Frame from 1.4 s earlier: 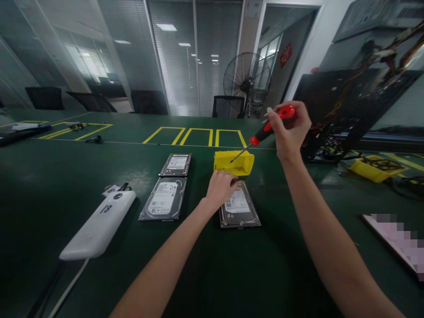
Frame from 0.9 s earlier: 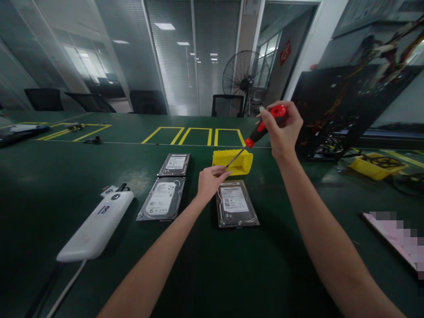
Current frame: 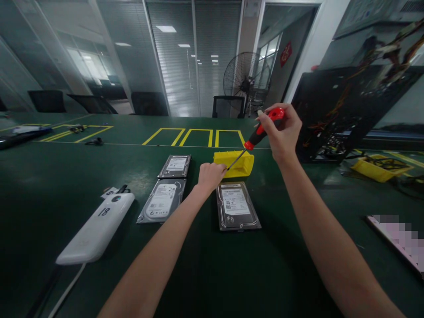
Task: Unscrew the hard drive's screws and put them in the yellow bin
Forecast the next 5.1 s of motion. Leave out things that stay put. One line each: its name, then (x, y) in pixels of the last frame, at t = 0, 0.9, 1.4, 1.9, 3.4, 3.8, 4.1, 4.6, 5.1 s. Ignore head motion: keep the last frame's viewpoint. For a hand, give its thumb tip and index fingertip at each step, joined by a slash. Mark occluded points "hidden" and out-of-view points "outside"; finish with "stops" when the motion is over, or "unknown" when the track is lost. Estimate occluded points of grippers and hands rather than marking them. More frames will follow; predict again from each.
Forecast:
red and black screwdriver: (256, 137) (258, 136) (239, 153) (236, 156) (234, 160) (236, 161) (232, 163) (229, 164) (227, 165)
left hand: (225, 169)/(224, 168) (221, 178)/(217, 177) (221, 200)/(221, 190) (219, 200)/(218, 201) (222, 205)/(219, 190) (222, 204)/(221, 200) (220, 201)/(218, 185) (213, 195)/(216, 193) (215, 198)/(216, 200)
right hand: (258, 118)/(265, 113) (263, 115)/(266, 112) (240, 133)/(241, 126) (236, 137)/(236, 129) (233, 140)/(233, 130) (232, 142)/(232, 131) (225, 148)/(227, 135) (221, 150)/(223, 136) (220, 152)/(221, 137)

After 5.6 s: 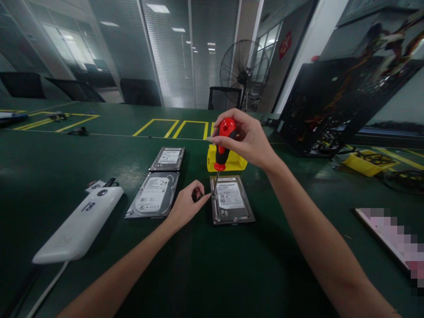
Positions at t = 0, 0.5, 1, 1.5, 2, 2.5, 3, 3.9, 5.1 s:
red and black screwdriver: (221, 158) (220, 160) (220, 159) (220, 158) (220, 155) (219, 157) (215, 157) (212, 160) (217, 167)
left hand: (209, 194)/(203, 196) (209, 197)/(201, 199) (209, 197)/(202, 200) (210, 196)/(202, 200) (214, 199)/(215, 193) (214, 195)/(213, 195) (199, 177)/(213, 191) (202, 179)/(213, 197) (219, 204)/(212, 194)
right hand: (212, 145)/(215, 128) (210, 147)/(212, 129) (211, 147)/(213, 129) (211, 144)/(215, 130) (208, 133)/(215, 125) (209, 127)/(217, 121) (218, 110)/(204, 119) (209, 120)/(204, 131) (209, 134)/(210, 138)

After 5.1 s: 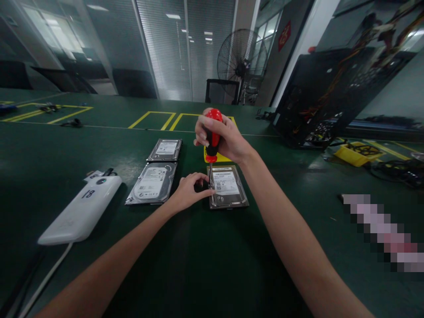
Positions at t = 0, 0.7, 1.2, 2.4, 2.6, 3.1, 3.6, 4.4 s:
right hand: (204, 118)/(205, 124) (205, 115)/(205, 122) (209, 111)/(203, 121) (205, 114)/(199, 121) (209, 110)/(194, 121) (208, 107)/(196, 121) (204, 109)/(198, 122) (212, 102)/(195, 118)

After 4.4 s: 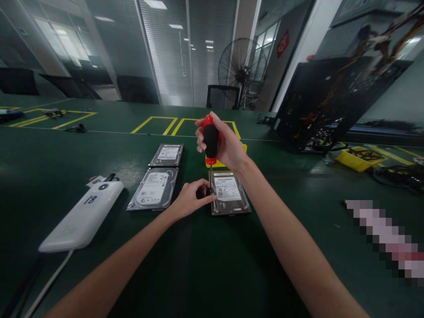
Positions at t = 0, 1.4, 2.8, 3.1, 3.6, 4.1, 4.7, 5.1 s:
left hand: (217, 196)/(212, 191) (217, 196)/(211, 192) (207, 186)/(206, 189) (207, 184)/(207, 191) (209, 186)/(207, 196) stops
right hand: (215, 111)/(198, 126) (219, 111)/(208, 122) (214, 113)/(208, 113) (219, 109)/(200, 110) (214, 112)/(202, 119) (217, 113)/(204, 125) (212, 114)/(202, 130) (213, 113)/(198, 132)

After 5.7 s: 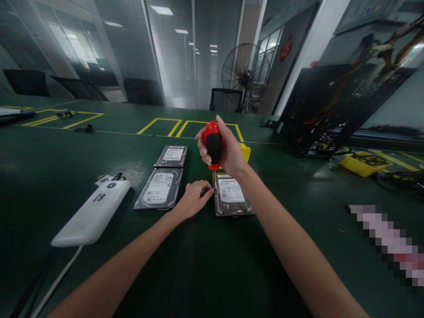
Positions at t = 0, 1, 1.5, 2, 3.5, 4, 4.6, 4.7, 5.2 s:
right hand: (222, 115)/(199, 139) (217, 120)/(200, 132) (206, 135)/(212, 131) (214, 128)/(209, 133) (224, 116)/(207, 125) (223, 119)/(209, 129) (219, 122)/(207, 126) (214, 126)/(209, 128) (214, 127)/(213, 131)

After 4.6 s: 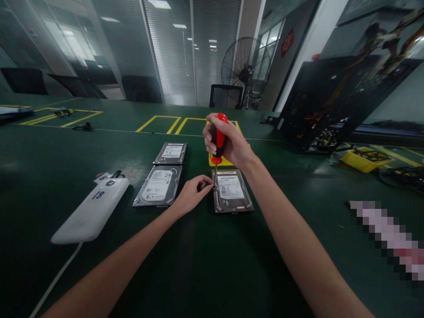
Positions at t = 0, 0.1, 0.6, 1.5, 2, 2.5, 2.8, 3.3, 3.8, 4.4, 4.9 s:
red and black screwdriver: (218, 152) (217, 152) (217, 151) (219, 152) (219, 153) (219, 152) (220, 150) (223, 145) (224, 145) stops
right hand: (217, 116)/(205, 121) (211, 120)/(207, 124) (212, 121)/(211, 126) (211, 127)/(209, 120) (210, 128)/(205, 122) (212, 125)/(207, 122) (214, 122)/(211, 119) (224, 112)/(219, 112) (225, 107)/(219, 111) (225, 106)/(219, 109) (230, 103)/(224, 108)

